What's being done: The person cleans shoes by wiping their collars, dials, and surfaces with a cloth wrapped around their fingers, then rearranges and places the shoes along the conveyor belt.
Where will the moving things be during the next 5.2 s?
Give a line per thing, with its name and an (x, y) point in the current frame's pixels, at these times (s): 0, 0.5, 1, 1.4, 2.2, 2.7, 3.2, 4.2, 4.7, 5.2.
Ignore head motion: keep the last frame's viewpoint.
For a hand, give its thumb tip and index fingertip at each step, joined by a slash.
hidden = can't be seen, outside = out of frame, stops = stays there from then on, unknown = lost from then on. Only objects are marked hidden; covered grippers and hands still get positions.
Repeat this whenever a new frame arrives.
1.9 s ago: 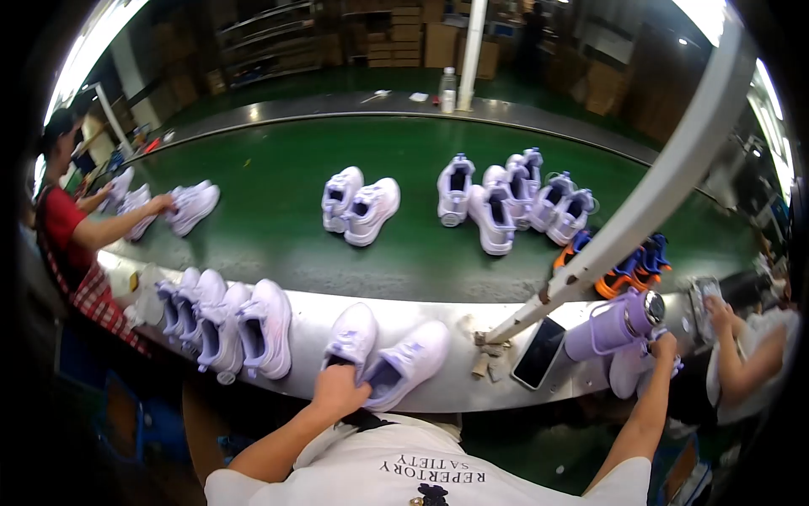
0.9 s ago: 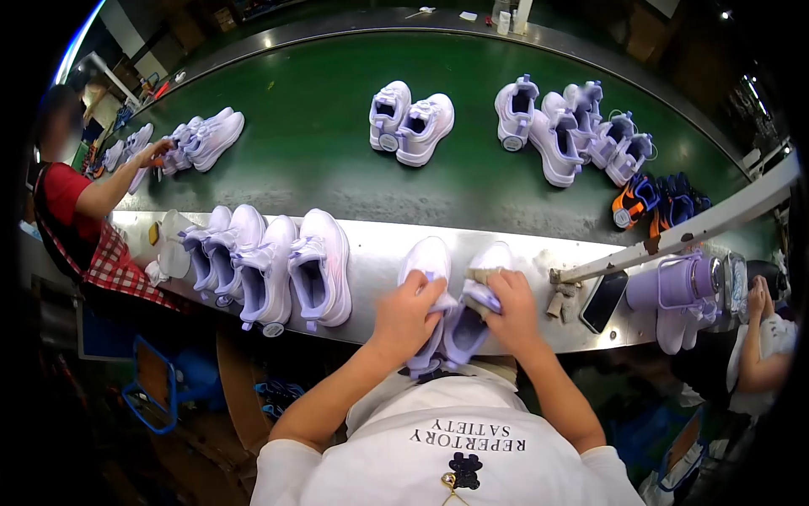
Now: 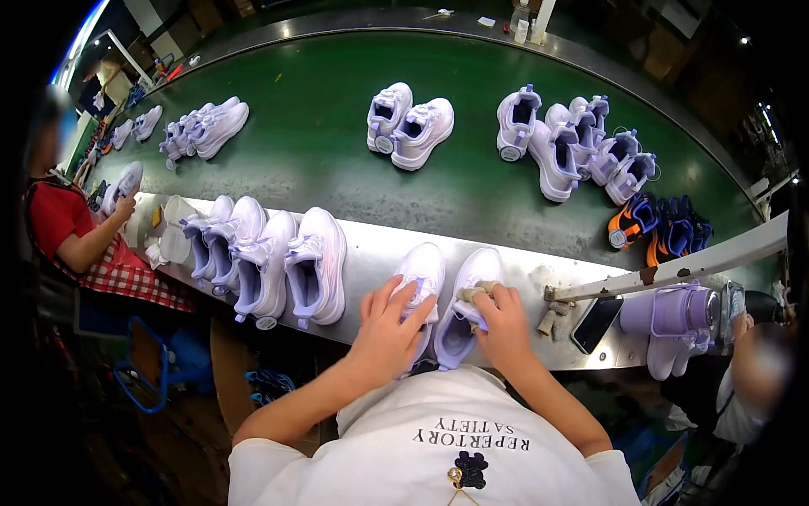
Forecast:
white and lavender dial sneaker: (466, 306) (483, 303) (480, 301) (493, 305) (500, 302) (504, 297) (514, 300) (521, 301) (526, 306) (545, 307)
left hand: (414, 320)/(427, 303) (459, 315)/(454, 310) (455, 314)/(453, 307) (462, 307)/(457, 302) (484, 334)/(491, 345) (495, 344)/(502, 348) (501, 340)/(510, 349) (511, 344)/(519, 353) (513, 352)/(524, 353) (527, 339)/(516, 321)
right hand: (478, 325)/(469, 297) (486, 316)/(488, 291) (491, 332)/(475, 291) (504, 339)/(487, 317) (513, 322)/(493, 300) (509, 331)/(482, 298) (521, 329)/(509, 304) (523, 337)/(516, 310) (526, 342)/(519, 313) (556, 330)/(563, 283)

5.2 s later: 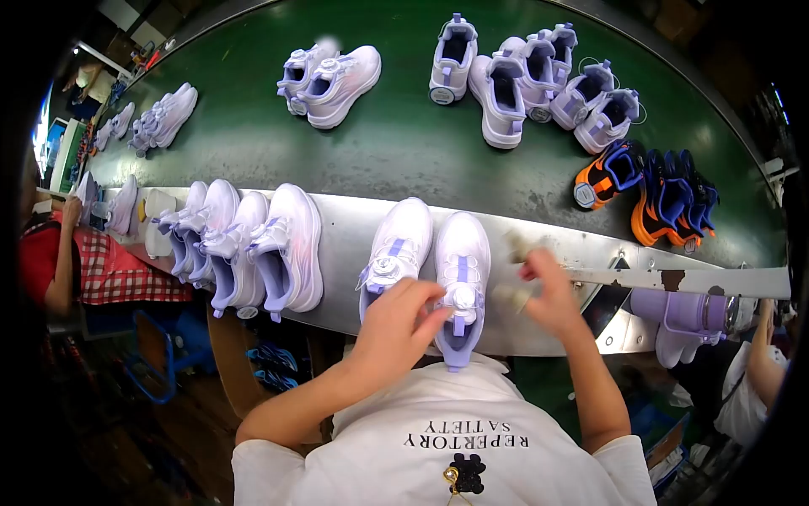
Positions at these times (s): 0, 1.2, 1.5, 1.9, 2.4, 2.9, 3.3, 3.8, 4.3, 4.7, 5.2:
white and lavender dial sneaker: (396, 258) (396, 258) (396, 258) (417, 275) (418, 291) (418, 287) (422, 290) (432, 304) (441, 299) (444, 304) (445, 317)
white and lavender dial sneaker: (461, 285) (488, 284) stops
left hand: (448, 318)/(438, 296) (468, 342)/(470, 337) (475, 353)/(486, 355) (425, 291)/(425, 270) (417, 306)/(433, 300) (415, 308)/(429, 301) (414, 319)/(405, 292) (434, 328)/(412, 276) (408, 337)/(385, 308) (447, 322)/(450, 291) (457, 323)/(456, 287)
right hand: (495, 303)/(504, 249) (488, 320)/(479, 284) (486, 317)/(482, 286) (494, 277)/(494, 250) (394, 238)/(391, 206) (437, 324)/(439, 251) (447, 278)/(434, 250) (395, 245)/(383, 226) (363, 262)/(349, 235) (408, 239)/(399, 215) (417, 240)/(406, 216)

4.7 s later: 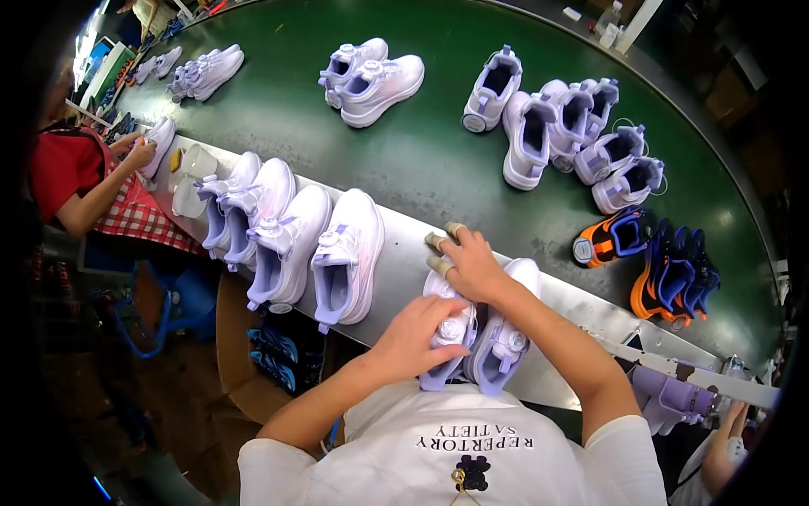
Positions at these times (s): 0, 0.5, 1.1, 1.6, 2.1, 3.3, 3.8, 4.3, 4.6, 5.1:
white and lavender dial sneaker: (449, 319) (451, 326) (452, 329) (453, 331) (457, 333) (485, 330) (480, 333) (515, 319) (506, 244) (369, 79)
white and lavender dial sneaker: (506, 329) (506, 329) (506, 329) (506, 329) (506, 329) (506, 329) (506, 329) (573, 345) (587, 303) (436, 101)
pair of lavender sneakers with loose cords: (619, 170) (619, 170) (619, 170) (619, 170) (619, 170) (619, 170) (619, 170) (619, 170) (619, 154) (633, 186)
left hand: (454, 342)/(463, 318) (462, 345)/(467, 317) (462, 356)/(459, 322) (461, 351)/(463, 329) (466, 355)/(474, 335) (486, 358)/(487, 335) (467, 379)/(477, 371) (536, 416)/(534, 380) (527, 368)/(522, 304) (434, 122)/(410, 99)
right hand: (435, 262)/(432, 239) (443, 265)/(438, 242) (446, 268)/(441, 246) (449, 269)/(443, 246) (450, 275)/(447, 254) (493, 364)/(485, 319) (486, 368)/(481, 342) (568, 202)/(601, 166) (579, 153)/(599, 146) (611, 216)/(622, 193)

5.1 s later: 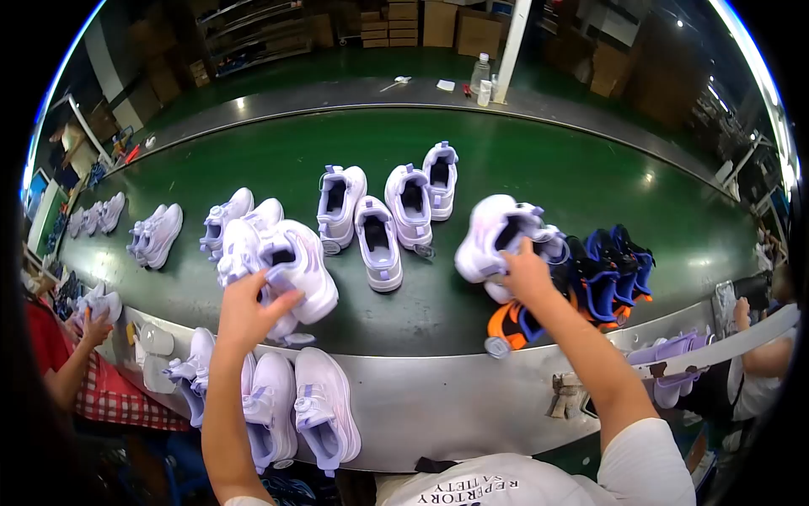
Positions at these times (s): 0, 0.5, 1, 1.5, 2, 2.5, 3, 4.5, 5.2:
white and lavender dial sneaker: (249, 268) (257, 211) (269, 205) (267, 212) stops
white and lavender dial sneaker: (301, 269) (299, 223) stops
pair of lavender sneakers with loose cords: (508, 243) (463, 293) (573, 250) stops
pair of white and lavender sneakers: (422, 194) (422, 194) (422, 194) (418, 192) (510, 210) (514, 217) stops
white and lavender sneaker with round tag: (339, 206) (339, 206) (339, 206) (337, 201) (376, 251) (447, 399) (464, 425) (491, 416) (518, 415)
white and lavender sneaker: (378, 243) (378, 243) (378, 243) (378, 243) (417, 245) (494, 372) (518, 409) (544, 405) (560, 403)
left hand: (297, 296)/(278, 280) (293, 255)/(286, 238) (292, 252)/(286, 235) (349, 223)/(329, 211) (410, 293)/(391, 280) (479, 460)/(469, 451) (473, 433)/(473, 410) (506, 450)/(514, 437) (542, 442)/(543, 421)
right hand: (496, 281)/(499, 255) (472, 346)/(467, 323) (590, 270)/(582, 256) (420, 237)/(418, 205) (508, 248)/(493, 224) (518, 415)/(510, 408) (517, 406)/(510, 389) (550, 406)/(535, 391) (556, 406)/(548, 377)

